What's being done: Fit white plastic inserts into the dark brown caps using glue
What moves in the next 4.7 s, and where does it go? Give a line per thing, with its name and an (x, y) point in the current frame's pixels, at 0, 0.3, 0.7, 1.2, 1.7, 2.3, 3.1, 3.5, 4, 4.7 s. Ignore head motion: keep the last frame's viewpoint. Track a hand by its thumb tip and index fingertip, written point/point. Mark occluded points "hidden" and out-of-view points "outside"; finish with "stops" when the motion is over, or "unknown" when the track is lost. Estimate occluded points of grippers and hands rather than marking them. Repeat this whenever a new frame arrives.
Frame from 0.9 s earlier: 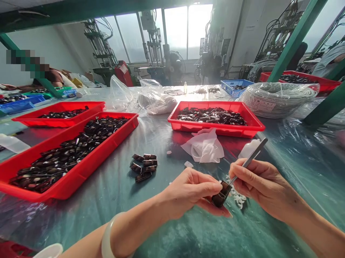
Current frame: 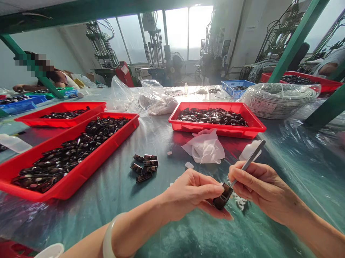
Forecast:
dark brown cap: (223, 196) (223, 197) (221, 194) (219, 188) (221, 189) (223, 192) (221, 188) (220, 185) (224, 190) (227, 194)
metal tweezers: (249, 163) (249, 163) (252, 161) hidden hidden hidden (242, 174) (242, 174) hidden hidden
small translucent white glue bottle: (250, 150) (250, 150) (250, 150) (250, 150) (250, 150) (250, 150) (250, 150) (251, 149) (243, 165) (242, 172)
left hand: (230, 188)/(235, 200) (228, 189)/(235, 201) (226, 187)/(234, 198) (221, 181)/(231, 190) (223, 182)/(232, 191) (226, 186)/(237, 195) (224, 183)/(234, 189) (226, 188)/(232, 185) (230, 194)/(238, 192) (230, 197)/(239, 196)
right hand: (234, 170)/(238, 185) (234, 169)/(234, 182) (240, 166)/(256, 182) (237, 172)/(234, 174) (231, 180)/(224, 177) (233, 183)/(231, 180) (244, 166)/(247, 160) (238, 152)/(242, 148) (255, 164)/(235, 151) (254, 164)/(232, 157)

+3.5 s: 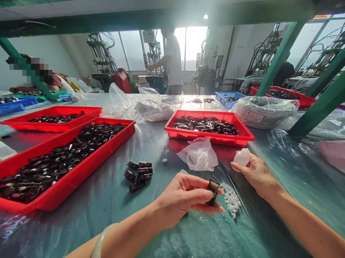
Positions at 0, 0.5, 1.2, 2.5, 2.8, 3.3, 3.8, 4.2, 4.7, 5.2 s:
dark brown cap: (212, 192) (217, 198) (219, 201) (219, 203) (218, 203) (219, 204) (218, 201) stops
small translucent white glue bottle: (242, 158) (234, 173) (233, 179) (238, 180) (240, 180) (238, 181) (236, 181) (235, 183) stops
left hand: (218, 195)/(224, 192) (222, 201)/(230, 199) (222, 204)/(231, 203) (223, 206)/(232, 205) (222, 200)/(232, 207) (228, 221)/(223, 200) (229, 218)/(220, 204) (226, 212)/(218, 201) (227, 214)/(216, 200) (227, 214)/(217, 203)
right hand: (230, 160)/(234, 156) (245, 172)/(226, 159) (244, 172)/(224, 165) (240, 170)/(227, 171) (242, 170)/(226, 172) (239, 172)/(226, 173) (245, 173)/(226, 171) (242, 174)/(225, 170) (244, 173)/(227, 172) (240, 173)/(226, 173)

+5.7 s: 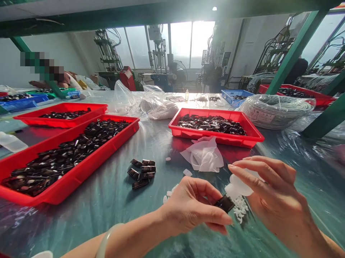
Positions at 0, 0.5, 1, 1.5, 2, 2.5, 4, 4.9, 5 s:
dark brown cap: (224, 205) (211, 184) (198, 169) (199, 170) (202, 173) (217, 192) (214, 196) (214, 193) (213, 189)
small translucent white glue bottle: (241, 183) (256, 158) (248, 165) (252, 163) stops
white plastic insert: hidden hidden hidden (189, 204) (220, 183) (220, 184) (216, 189) hidden hidden
left hand: (237, 223)/(224, 208) (222, 194)/(214, 187) (209, 175)/(202, 173) (209, 177)/(203, 172) (215, 180)/(207, 176) (229, 203)/(218, 196) (223, 209)/(218, 201) (223, 205)/(217, 199) (223, 200)/(217, 193)
right hand: (249, 178)/(231, 171) (243, 159)/(246, 154) (234, 179)/(231, 169) (197, 211)/(193, 218) (222, 186)/(221, 186) (226, 192)/(221, 191) (224, 196)/(215, 200) (226, 197)/(212, 193) (227, 194)/(216, 185)

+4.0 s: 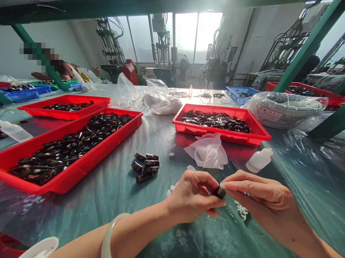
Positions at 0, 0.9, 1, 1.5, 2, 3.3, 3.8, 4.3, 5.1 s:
dark brown cap: (219, 192) (219, 189) (220, 185) (217, 179) (218, 180) (225, 188) (222, 187) (226, 196) (222, 180)
left hand: (228, 205)/(223, 197) (229, 201)/(223, 195) (230, 196)/(223, 189) (224, 189)/(222, 180) (214, 169)/(224, 181) (231, 198)/(228, 195) (228, 196)/(226, 193) (227, 196)/(234, 196) (228, 191)/(234, 192)
right hand: (230, 192)/(221, 195) (232, 193)/(219, 189) (233, 190)/(223, 181) (235, 187)/(235, 198) (233, 181)/(235, 189) (235, 188)/(231, 190) (232, 189)/(227, 188) (233, 193)/(228, 187) (231, 169)/(228, 188)

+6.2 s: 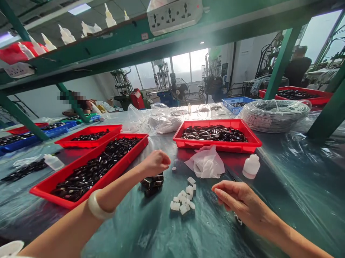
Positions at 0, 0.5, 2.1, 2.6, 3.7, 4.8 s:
dark brown cap: hidden hidden (206, 177) (216, 190) (220, 199) (221, 201)
small translucent white glue bottle: (251, 166) (251, 166) (252, 164) (235, 171) (234, 181) (233, 183)
left hand: (170, 168)/(171, 168) (164, 172)/(162, 174) (212, 182)/(215, 184) (221, 198)/(226, 202) (226, 207)/(230, 215) (227, 211)/(230, 219)
right hand: (213, 190)/(214, 200) (213, 192)/(213, 202) (240, 166)/(245, 166) (242, 170)/(228, 157) (243, 173)/(223, 172) (239, 173)/(223, 175)

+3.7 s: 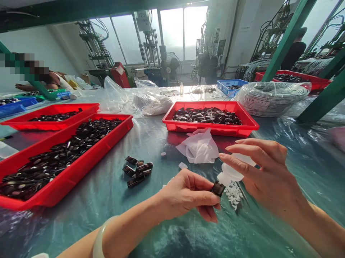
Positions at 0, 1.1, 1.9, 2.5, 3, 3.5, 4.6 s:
left hand: (224, 200)/(228, 208) (226, 204)/(228, 212) (223, 203)/(228, 210) (224, 208)/(220, 190) (228, 207)/(218, 195) stops
right hand: (244, 159)/(221, 159) (240, 160)/(222, 162) (241, 163)/(225, 165) (241, 162)/(225, 164) (242, 161)/(224, 160) stops

